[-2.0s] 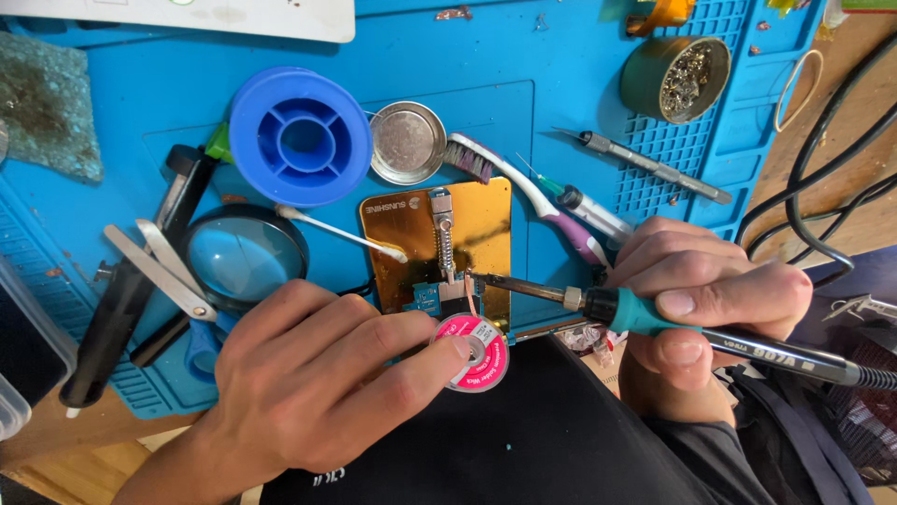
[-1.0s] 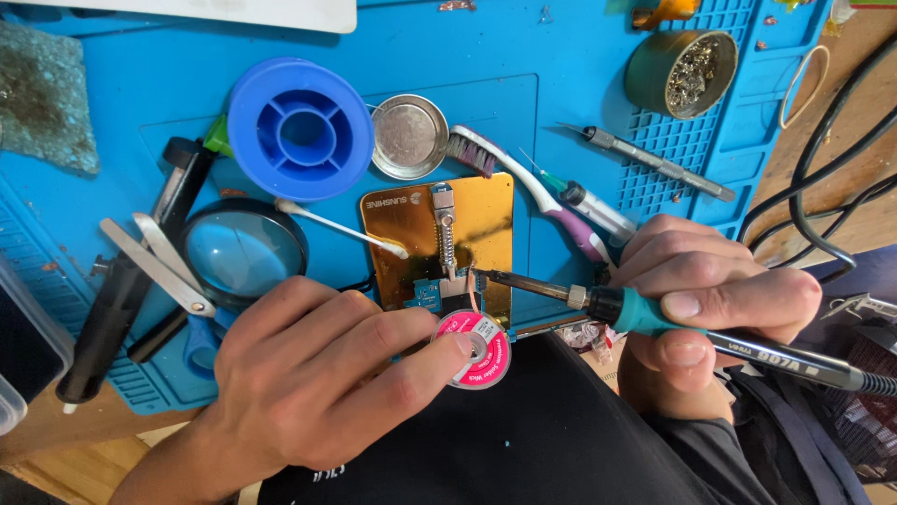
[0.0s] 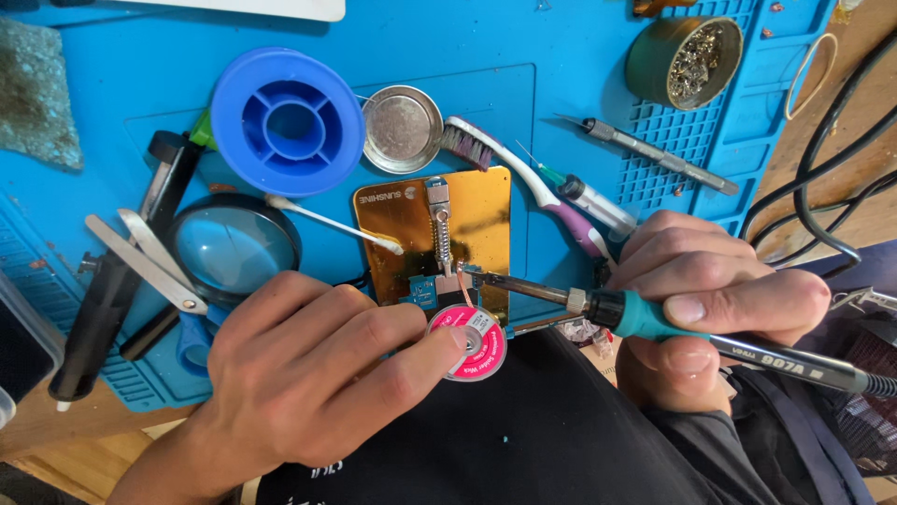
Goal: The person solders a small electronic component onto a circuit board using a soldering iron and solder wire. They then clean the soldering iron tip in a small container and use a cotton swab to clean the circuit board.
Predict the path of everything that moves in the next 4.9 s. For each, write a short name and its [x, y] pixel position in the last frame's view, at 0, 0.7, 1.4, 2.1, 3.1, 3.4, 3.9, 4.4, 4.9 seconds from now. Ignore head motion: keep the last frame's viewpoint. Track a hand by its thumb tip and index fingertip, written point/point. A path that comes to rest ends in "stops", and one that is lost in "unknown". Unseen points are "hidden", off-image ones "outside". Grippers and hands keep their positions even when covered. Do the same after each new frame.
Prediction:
right hand: [686, 350]/[711, 309] [681, 346]/[698, 310] [671, 351]/[702, 307] [673, 351]/[693, 305] [672, 349]/[693, 315] [674, 349]/[695, 315] [675, 350]/[691, 315] [672, 349]/[695, 315] [665, 349]/[693, 314]

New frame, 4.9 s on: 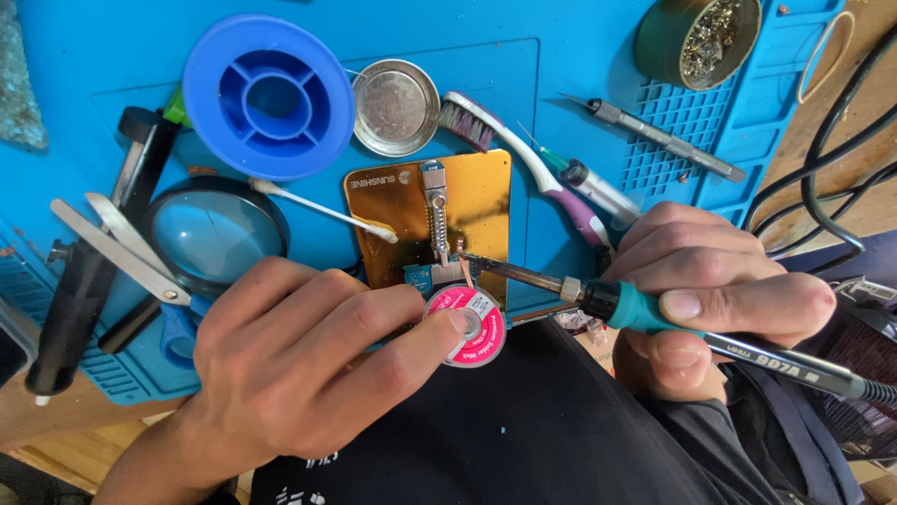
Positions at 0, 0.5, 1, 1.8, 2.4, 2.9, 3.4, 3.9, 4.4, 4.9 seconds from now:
soldering iron with teal grip: [641, 309] [640, 312] [643, 312] [702, 318] [759, 294] [777, 339] [797, 378] [810, 411] [891, 429] outside
pink and white solder wick spool: [465, 325] [466, 327] [468, 324] [467, 331] [335, 389] [229, 321] [260, 318] [303, 324] hidden hidden
left hand: [461, 333]/[450, 314] [450, 328]/[451, 317] [455, 327]/[456, 313] [456, 335]/[450, 323] [358, 414]/[303, 393] [187, 313]/[230, 351] [201, 320]/[242, 352] [324, 331]/[314, 340] [521, 301]/[501, 327] [674, 154]/[801, 15]
right hand: [676, 344]/[706, 308] [668, 349]/[706, 309] [675, 346]/[709, 309] [747, 344]/[754, 311] [819, 341]/[788, 288] [838, 408]/[779, 345] [863, 418]/[845, 355] [860, 442]/outside outside outside

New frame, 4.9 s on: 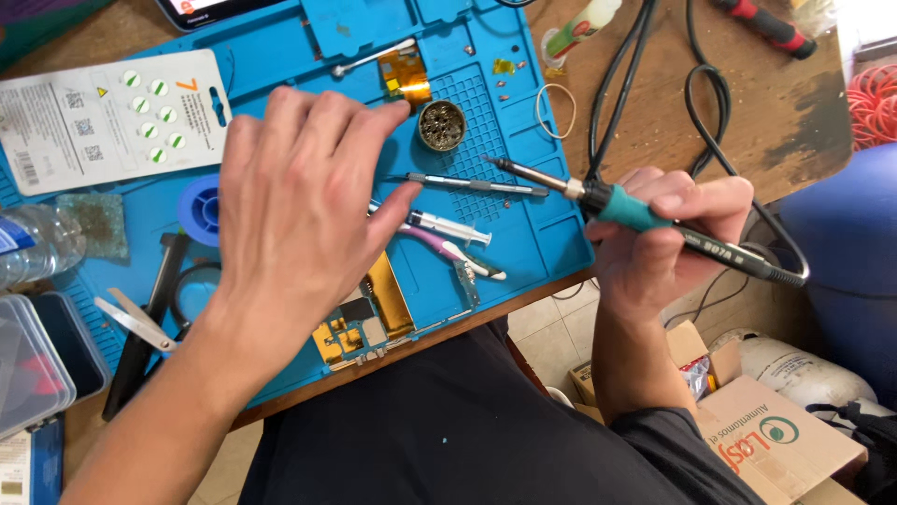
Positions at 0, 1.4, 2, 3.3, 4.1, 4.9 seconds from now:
soldering iron with teal grip: [631, 212] [590, 206] [534, 205] [567, 206] [567, 198] [535, 210]
round tin of brass wool: [442, 126] [444, 129] [448, 163] [444, 170] [443, 169] [440, 162]
left hand: [413, 180]/[396, 107] [404, 95]/[424, 100] [431, 180]/[448, 141] [423, 175]/[436, 150] [422, 176]/[440, 146] [417, 184]/[439, 136]
right hand: [668, 235]/[671, 210] [617, 222]/[630, 204] [535, 230]/[548, 216] [579, 223]/[593, 201] [577, 218]/[591, 197] [538, 238]/[549, 216]

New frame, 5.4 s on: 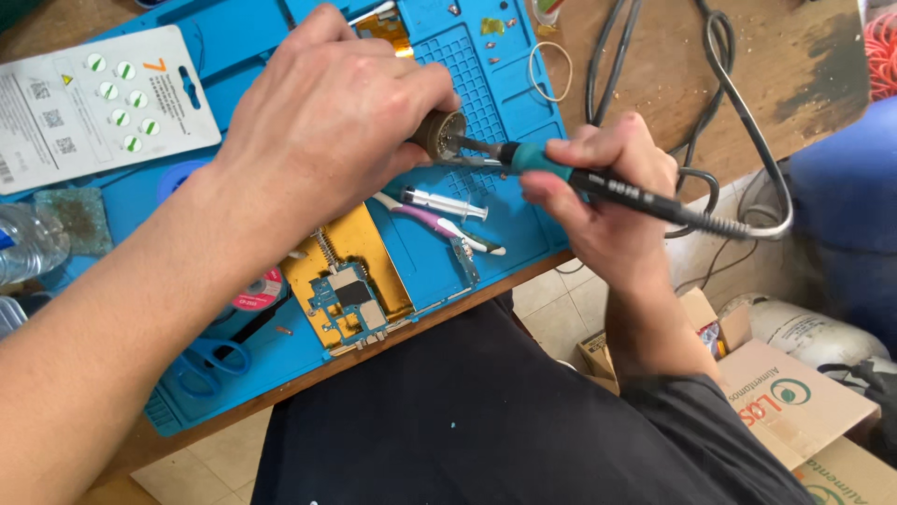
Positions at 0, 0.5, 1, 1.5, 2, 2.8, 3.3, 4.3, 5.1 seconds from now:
soldering iron with teal grip: [540, 161] [500, 182] [524, 161] [517, 161] [588, 150] [588, 177] [510, 213] [555, 203] [572, 186]
round tin of brass wool: [439, 133] [438, 126] [435, 128] [431, 127] [429, 126] [423, 116] stops
left hand: [415, 151]/[419, 120] [414, 147]/[429, 102] [408, 152]/[423, 102] [406, 150]/[424, 97] [415, 148]/[421, 103] [70, 344]/[10, 296] [163, 444]/[167, 444] outside [246, 201]/[177, 100]
right hand: [525, 179]/[562, 158] [491, 220]/[511, 195] [505, 181]/[550, 159] [496, 187]/[540, 158] [616, 144]/[622, 132] [582, 214]/[600, 163] [520, 247]/[540, 208] [557, 264]/[558, 226] [560, 238]/[554, 206]

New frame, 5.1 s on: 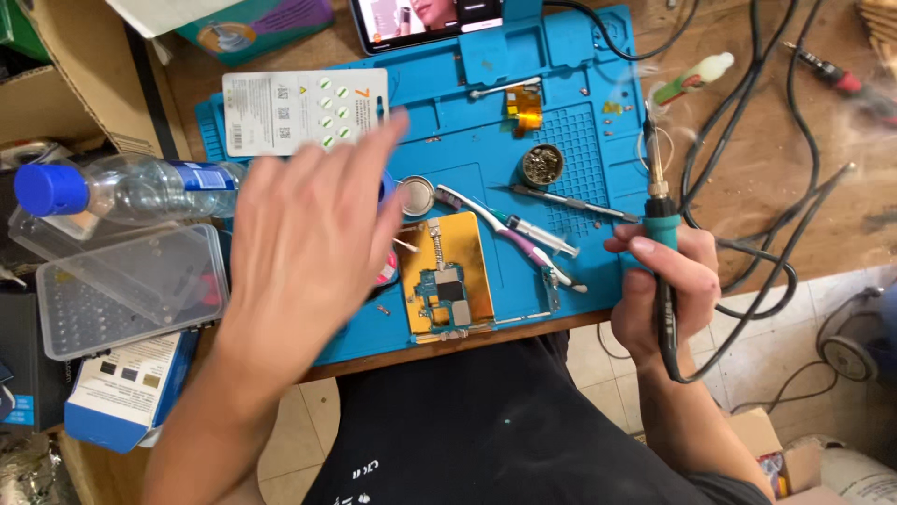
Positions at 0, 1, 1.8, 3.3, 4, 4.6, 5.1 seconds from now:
soldering iron with teal grip: [662, 234] [683, 228] [675, 222] [579, 287] [605, 270] [616, 266] [637, 280]
pink and white solder wick spool: [385, 267] [385, 267] [385, 267] [385, 267] [380, 283] [305, 272] [327, 263]
left hand: [411, 194]/[398, 118] [414, 106]/[449, 27] [399, 104]/[421, 5] [316, 316]/[323, 314] [364, 271]/[376, 256] [284, 251]/[287, 264] [334, 262]/[321, 260]
right hand: [644, 274]/[643, 249] [657, 264]/[655, 243] [654, 259]/[658, 240] [566, 295]/[611, 296] [591, 289]/[614, 275] [607, 286]/[604, 285] [629, 325]/[633, 285]

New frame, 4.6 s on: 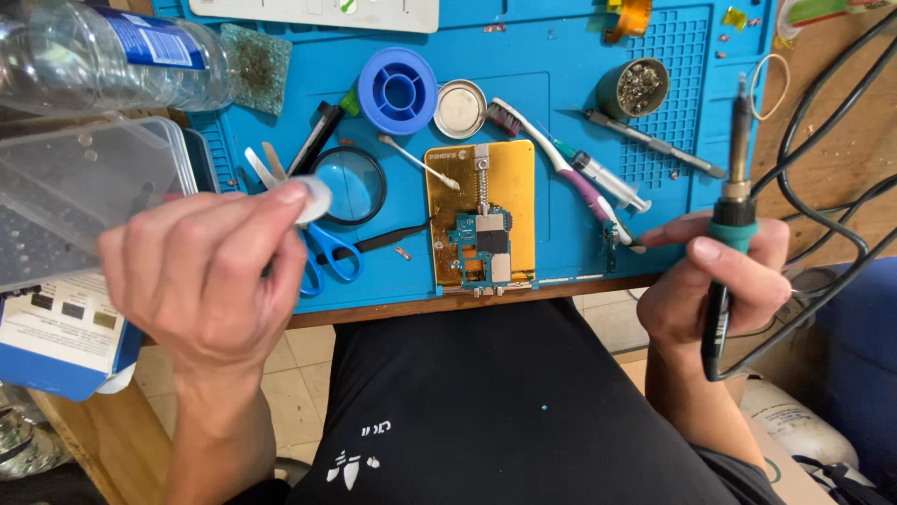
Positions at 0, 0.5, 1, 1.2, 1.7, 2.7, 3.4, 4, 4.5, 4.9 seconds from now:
soldering iron with teal grip: [730, 240] [763, 264] [803, 261] [814, 263] [778, 242] [771, 244] [770, 250] [751, 247] [708, 224] [698, 216]
pink and white solder wick spool: [307, 199] [334, 187] [342, 182] stops
left hand: [281, 170]/[289, 190] [348, 189]/[330, 185] [429, 190]/[432, 192] [381, 211]/[385, 188] [411, 245]/[382, 266] [497, 284]/[473, 214] [498, 288]/[466, 216] [415, 341]/[393, 328] [333, 297]/[312, 296] [345, 281]/[329, 274]
right hand: [714, 264]/[705, 260] [738, 317]/[756, 269] [770, 313]/[783, 276] [770, 304]/[777, 273] [750, 270]/[747, 254] [742, 271]/[741, 256] [742, 292]/[732, 259] [716, 273]/[720, 265] [680, 243]/[684, 233] [667, 244]/[671, 225]

